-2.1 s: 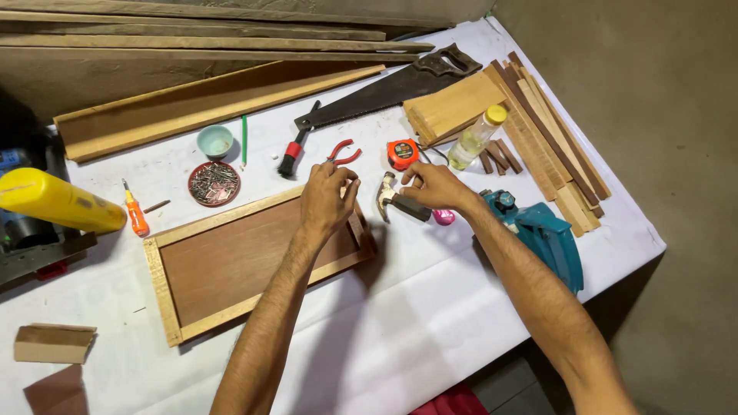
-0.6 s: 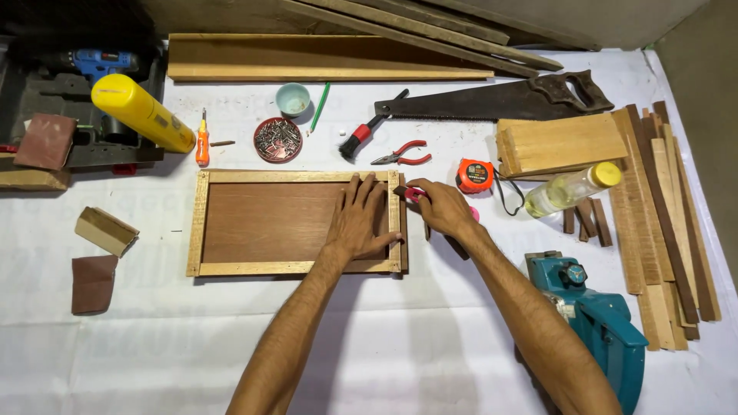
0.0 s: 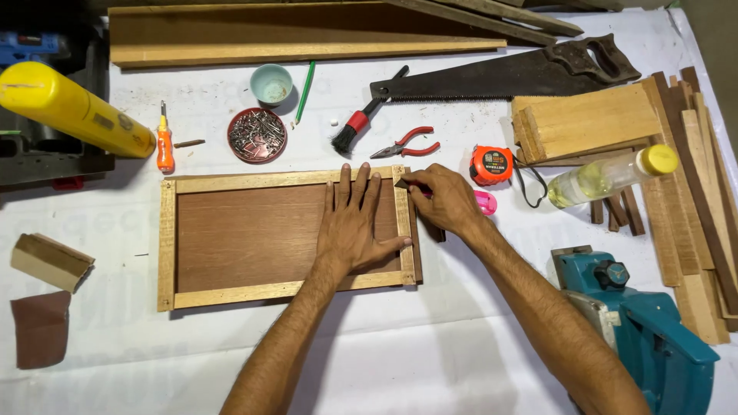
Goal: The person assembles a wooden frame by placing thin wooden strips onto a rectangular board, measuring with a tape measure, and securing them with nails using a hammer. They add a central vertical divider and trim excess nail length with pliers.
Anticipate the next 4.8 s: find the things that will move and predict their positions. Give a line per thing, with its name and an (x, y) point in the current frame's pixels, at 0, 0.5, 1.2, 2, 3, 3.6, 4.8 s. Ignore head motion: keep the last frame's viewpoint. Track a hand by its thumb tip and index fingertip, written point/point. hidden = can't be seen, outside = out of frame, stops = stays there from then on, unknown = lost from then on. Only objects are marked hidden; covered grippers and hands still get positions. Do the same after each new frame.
pink utility knife: (424, 189) (475, 221) (420, 213) (421, 240) (479, 265) (415, 213) (417, 225)
left hand: (410, 243)/(375, 176) (405, 252)/(369, 179) (379, 211)/(369, 187) (381, 227)/(384, 209) (367, 258)/(384, 244) (351, 225)/(382, 205) (385, 321)/(388, 252)
right hand: (412, 190)/(408, 178) (411, 195)/(409, 182) (400, 212)/(408, 202) (399, 240)/(409, 231) (406, 247)/(415, 238) (401, 209)/(403, 199) (407, 220)/(409, 208)

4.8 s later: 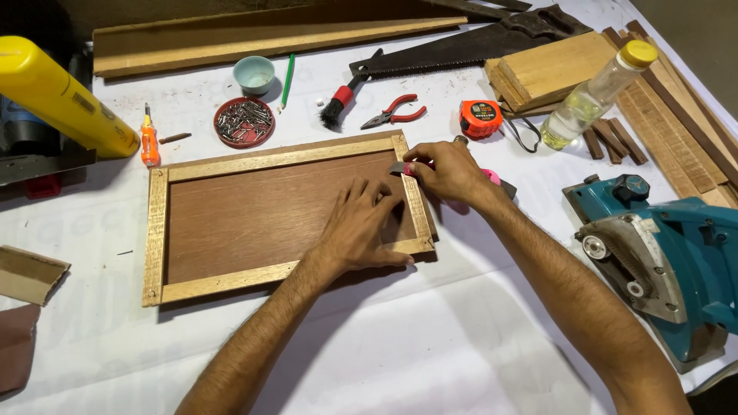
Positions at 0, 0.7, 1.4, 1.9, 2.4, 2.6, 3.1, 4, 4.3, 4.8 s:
pink utility knife: (420, 168) (437, 161) (438, 159) (484, 158) (484, 160) (485, 165) (483, 158) (442, 165) (433, 168) (384, 147)
left hand: (408, 268)/(397, 198) (395, 177)/(393, 164) (384, 166)/(379, 165) (375, 168)/(385, 148) (373, 167)/(385, 144) (372, 168)/(383, 143) (375, 166)/(385, 143) (375, 162)/(386, 141) (442, 179)/(447, 176) (375, 145)/(388, 175)
right hand: (410, 166)/(409, 161) (410, 171)/(420, 158) (408, 170)/(433, 165) (408, 160)/(408, 154) (404, 166)/(411, 159) (406, 174)/(411, 167) (401, 162)/(410, 156) (433, 165)/(435, 153) (446, 133)/(445, 120) (432, 104)/(418, 103)

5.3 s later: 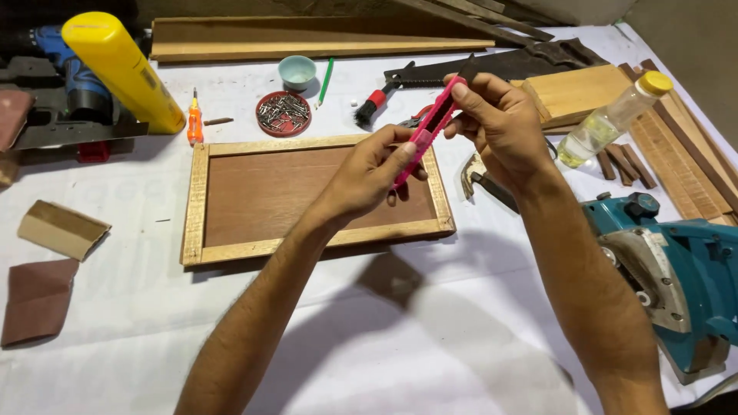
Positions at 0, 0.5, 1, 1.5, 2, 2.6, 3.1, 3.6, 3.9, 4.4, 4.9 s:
pink utility knife: (430, 129) (442, 128) (334, 146) (323, 207) (370, 197) (464, 197) (518, 150) (509, 157) (516, 157) (548, 167) (548, 167)
left hand: (416, 147)/(425, 147) (422, 143)/(433, 143) (322, 171)/(332, 162) (317, 247)/(311, 210) (367, 228)/(372, 201) (463, 228)/(464, 205) (464, 180)/(462, 165) (435, 154)/(436, 145) (425, 156)/(426, 146) (401, 156)/(399, 147) (415, 141)/(412, 133)
right hand: (462, 88)/(447, 86) (476, 96)/(463, 95) (348, 131)/(329, 130) (334, 186)/(321, 185) (374, 179)/(365, 191) (464, 173)/(455, 188) (523, 152)/(520, 154) (515, 147)/(514, 143) (503, 154)/(504, 150) (475, 161)/(479, 153) (459, 150)/(463, 143)

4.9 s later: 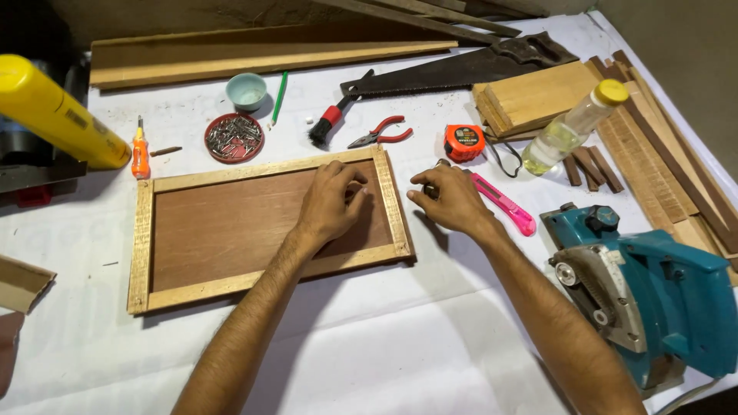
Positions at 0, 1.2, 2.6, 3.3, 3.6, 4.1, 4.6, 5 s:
long dark wooden strip: (669, 156) (670, 133) (653, 126) (678, 110) (710, 123) outside stops
long tan wooden strip: hidden hidden hidden outside outside (703, 188) (675, 194) (646, 195)
left hand: (364, 191)/(360, 182) (657, 183)/(661, 170) (606, 207)/(623, 168) (594, 191)/(602, 171) (592, 187)/(602, 172) (591, 187)/(608, 157) (594, 187)/(601, 164) (596, 191)/(605, 160)
right hand: (411, 196)/(416, 185) (701, 214)/(711, 198) (649, 185)/(665, 161) (643, 189)/(655, 158) (669, 181)/(669, 162) (624, 201)/(636, 177) (633, 191)/(624, 188) (625, 197)/(616, 200)

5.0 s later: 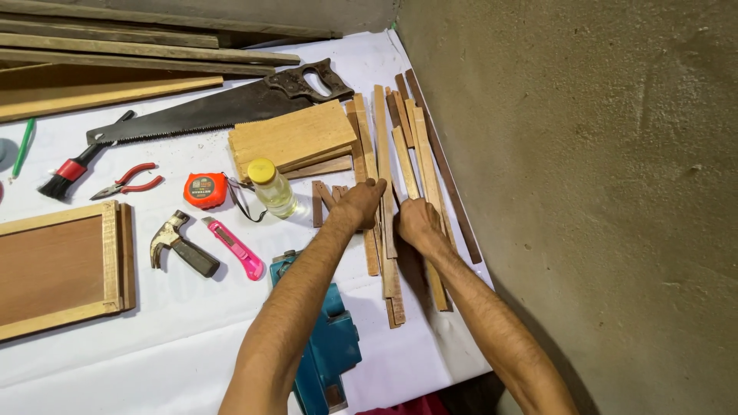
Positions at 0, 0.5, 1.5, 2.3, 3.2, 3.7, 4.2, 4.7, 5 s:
short light wooden strip: hidden hidden (203, 150) (69, 204) outside outside outside outside outside
left hand: (363, 219)/(379, 188) (402, 173)/(391, 164) (180, 131)/(194, 126) (14, 172)/(65, 149) outside outside outside outside outside
right hand: (417, 218)/(411, 220) (431, 191)/(430, 191) (211, 177)/(220, 177) (87, 239)/(100, 230) outside outside outside outside outside

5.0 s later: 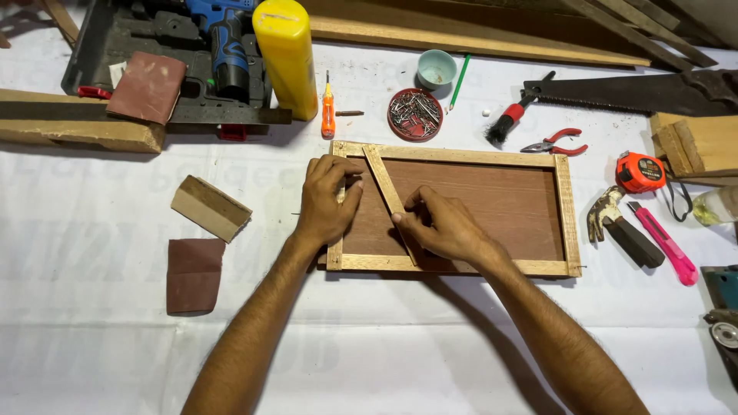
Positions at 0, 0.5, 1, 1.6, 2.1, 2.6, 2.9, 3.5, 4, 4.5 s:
rectangular wooden frame: (452, 210) (457, 212) (462, 212) (466, 218) (456, 224) stops
short light wooden strip: (393, 205) (397, 196) (403, 198) (436, 204) (455, 207) (455, 210) (453, 208) (452, 210) (452, 210) (457, 214)
left hand: (359, 183)/(358, 174) (329, 177)/(327, 169) (344, 182)/(336, 160) (351, 184)/(343, 163) (433, 217)/(435, 186) (457, 253)/(464, 196) (452, 252)/(461, 194) (458, 253)/(460, 195) (463, 255)/(462, 196) (472, 261)/(467, 201)
right hand: (396, 219)/(413, 210) (399, 216)/(413, 207) (404, 214)/(409, 199) (443, 217)/(447, 219) (473, 221)/(475, 219) (473, 221)/(473, 205) (472, 219)/(471, 203) (472, 222)/(471, 204) (471, 222)/(469, 206) (475, 229)/(474, 211)

